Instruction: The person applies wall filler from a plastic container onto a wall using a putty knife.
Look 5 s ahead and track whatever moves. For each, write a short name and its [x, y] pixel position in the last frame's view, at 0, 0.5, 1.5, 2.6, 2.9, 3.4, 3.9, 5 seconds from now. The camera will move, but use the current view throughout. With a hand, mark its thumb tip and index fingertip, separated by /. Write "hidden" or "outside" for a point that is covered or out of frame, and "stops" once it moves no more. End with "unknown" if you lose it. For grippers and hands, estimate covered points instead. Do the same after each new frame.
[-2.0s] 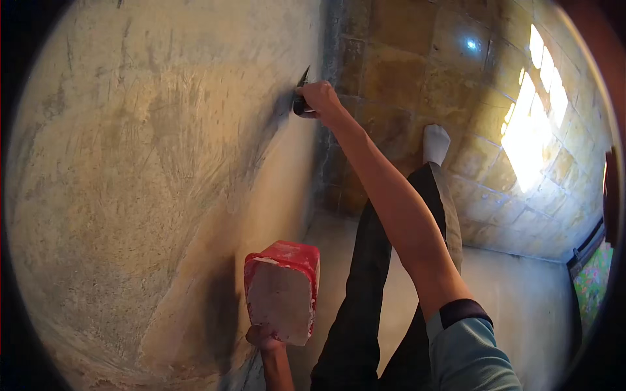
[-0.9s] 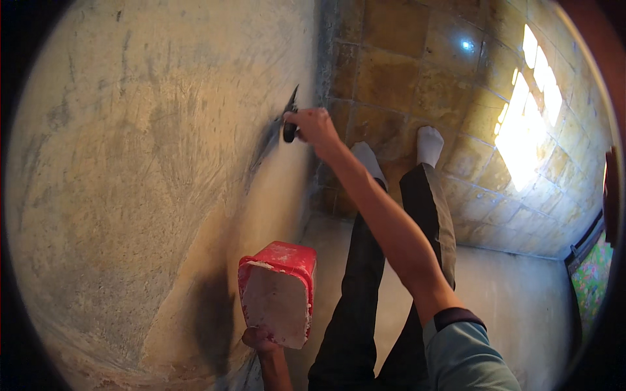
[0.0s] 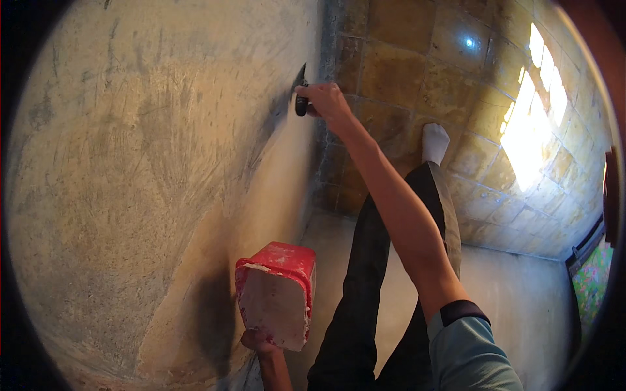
red plastic filler container: [276, 294] [274, 291] [294, 295] [280, 300] [296, 284] [347, 212] [361, 232] [462, 224]
putty knife with black and green handle: [302, 90] [290, 141] [297, 139] [257, 196] [300, 228] [428, 311] [539, 331] [435, 344]
left hand: [262, 341]/[248, 317] [254, 329]/[249, 318] [273, 329]/[278, 301] [250, 309]/[247, 289] [270, 318]/[261, 304] [293, 260]/[292, 224] [319, 309]/[285, 212] [415, 241]/[378, 180]
right hand: [298, 90]/[303, 101] [286, 146]/[294, 162] [293, 146]/[302, 159] [252, 217]/[265, 221] [332, 254]/[310, 234] [457, 353]/[451, 326] [546, 368]/[566, 336] [437, 302]/[430, 242]

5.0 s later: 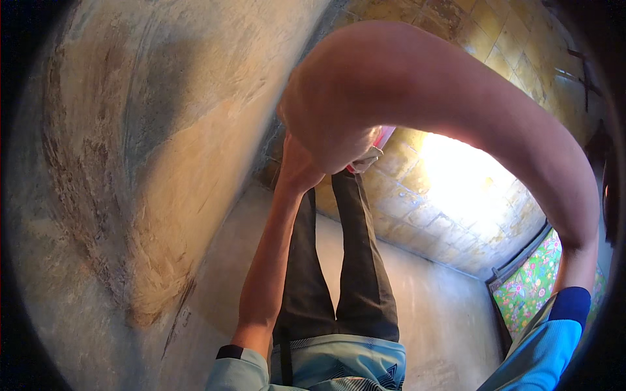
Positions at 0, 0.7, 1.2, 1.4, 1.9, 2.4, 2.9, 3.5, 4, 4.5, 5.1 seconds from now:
red plastic filler container: [377, 142] [347, 122] [287, 154] [254, 193] [236, 230] [229, 237] [232, 239] [228, 242] [227, 244] [227, 243] [221, 246]
putty knife with black and green handle: [366, 158] [370, 112] [380, 128] [348, 114] [275, 103] [256, 115] [266, 98] [271, 113] [247, 105] [288, 96] [251, 107]
left hand: [348, 145]/[331, 113] [336, 126]/[315, 97] [267, 184]/[255, 149] [238, 224]/[232, 199] [218, 260]/[218, 239] [209, 268]/[208, 247] [217, 267]/[216, 246] [211, 269]/[211, 247] [206, 273]/[206, 252] [203, 275]/[205, 257] [198, 276]/[198, 258]
right hand: [362, 107]/[358, 94] [483, 204]/[472, 204] [424, 119]/[396, 118] [373, 134]/[359, 123] [271, 107]/[271, 108] [249, 118]/[250, 128] [254, 106]/[258, 105] [264, 117]/[265, 125] [242, 111]/[247, 121] [280, 96]/[282, 105] [243, 113]/[250, 121]

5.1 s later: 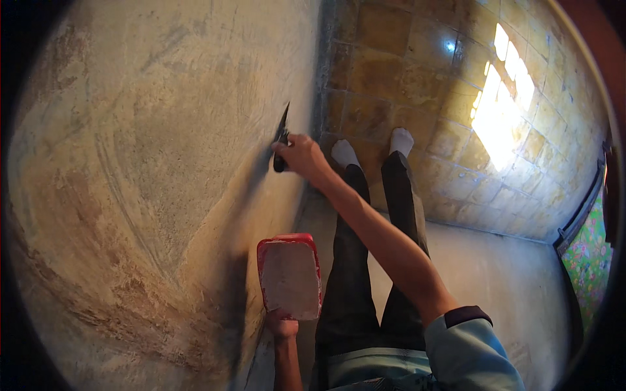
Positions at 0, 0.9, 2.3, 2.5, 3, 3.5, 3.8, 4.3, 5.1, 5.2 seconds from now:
red plastic filler container: [290, 277] [288, 276] [285, 278] [285, 277] [276, 285] [282, 285] [278, 286] [282, 263] [313, 269] [307, 276]
putty knife with black and green handle: [283, 136] [283, 152] [295, 134] [288, 152] [327, 102] [311, 92] [303, 93] [323, 142] [331, 97] [323, 95]
left hand: [271, 310]/[268, 291] [269, 311]/[267, 293] [278, 315]/[271, 288] [276, 315]/[270, 287] [277, 323]/[276, 301] [278, 327]/[269, 310] [273, 330]/[265, 316] [267, 303]/[263, 282] [300, 313]/[295, 295] [293, 318]/[290, 298]
right hand: [276, 146]/[287, 150] [281, 161]/[292, 168] [291, 148]/[298, 148] [287, 167]/[294, 170] [331, 115]/[331, 111] [304, 103]/[308, 103] [296, 109]/[299, 107] [321, 158]/[313, 152] [333, 96]/[334, 104] [325, 93]/[326, 101]

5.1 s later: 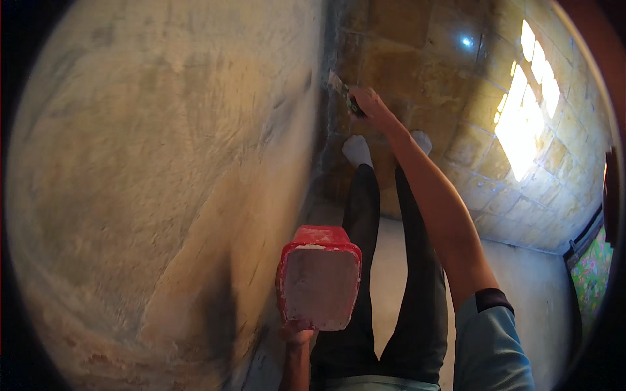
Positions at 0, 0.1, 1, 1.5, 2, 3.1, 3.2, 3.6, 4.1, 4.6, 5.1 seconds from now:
red plastic filler container: [319, 279] [312, 285] [306, 284] [306, 282] [305, 273] hidden hidden hidden hidden hidden hidden
putty knife with black and green handle: [346, 94] [338, 92] [322, 88] [318, 95] [309, 118] hidden hidden hidden hidden hidden hidden
left hand: [302, 323]/[298, 305] [294, 328]/[293, 307] [277, 325]/[277, 304] [289, 325]/[283, 313] [284, 311]/[282, 299] outside outside unknown
right hand: [349, 93]/[350, 102] [340, 89]/[341, 98] [321, 85]/[322, 96] [311, 107]/[314, 104] [303, 135]/[302, 135] unknown

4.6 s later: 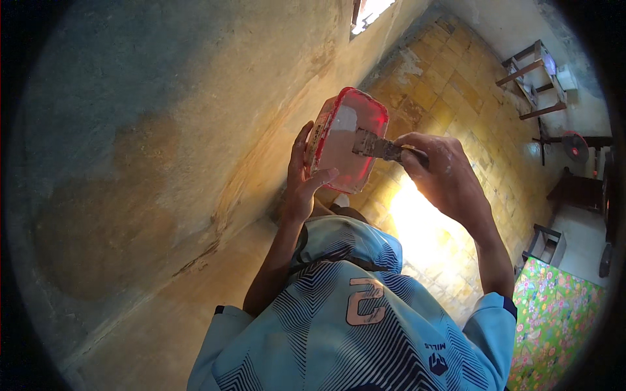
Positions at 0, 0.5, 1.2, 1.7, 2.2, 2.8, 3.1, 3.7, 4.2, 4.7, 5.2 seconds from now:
red plastic filler container: [347, 140] [358, 149] [360, 161] [349, 156] [360, 154] [320, 155] [306, 172] [266, 211] [251, 223] [263, 208] [256, 218]
putty knife with black and green handle: [389, 151] [419, 155] [398, 162] [412, 166] [379, 172] [381, 168] [389, 168] [337, 150] [309, 146] [304, 140] [317, 153]
left hand: [334, 175]/[311, 125] [334, 186]/[321, 135] [349, 189]/[322, 141] [327, 183]/[316, 143] [338, 186]/[322, 143] [297, 177]/[295, 154] [282, 189]/[284, 176] [245, 223]/[247, 213] [230, 241]/[235, 225] [249, 217]/[251, 207] [239, 225]/[241, 214]
right hand: [410, 157]/[404, 149] [444, 170]/[436, 154] [421, 155]/[427, 167] [431, 166]/[427, 161] [398, 173]/[394, 168] [410, 176]/[398, 173] [412, 182]/[403, 179] [343, 160]/[342, 158] [311, 151]/[312, 152] [300, 142]/[301, 151] [315, 152]/[317, 157]

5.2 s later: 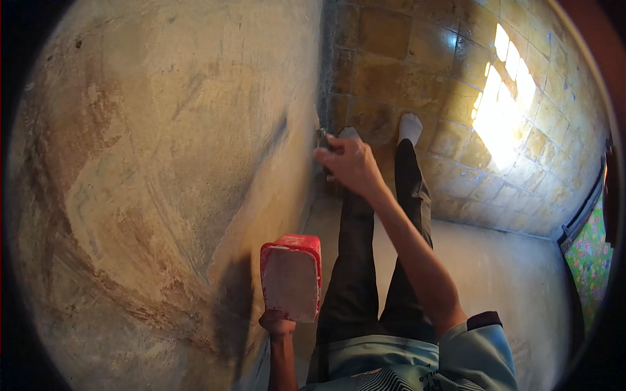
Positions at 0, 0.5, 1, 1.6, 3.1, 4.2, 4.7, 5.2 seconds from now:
red plastic filler container: [291, 279] [288, 284] [289, 281] [289, 286] [288, 284] [288, 286] [292, 283] [316, 240]
putty knife with black and green handle: [322, 142] [300, 127] [294, 149] [290, 119] [315, 123] [311, 111] [293, 117] [363, 174]
left hand: [274, 314]/[271, 284] [276, 317]/[270, 291] [275, 317]/[273, 286] [274, 319]/[271, 290] [274, 317]/[273, 293] [279, 320]/[274, 303] [268, 314]/[269, 287] [294, 273]/[293, 269]
right hand: [316, 152]/[328, 141] [295, 139]/[305, 146] [293, 165]/[305, 158] [283, 129]/[293, 142] [314, 137]/[322, 131] [312, 125]/[319, 118] [286, 131]/[296, 141] [390, 216]/[379, 176]

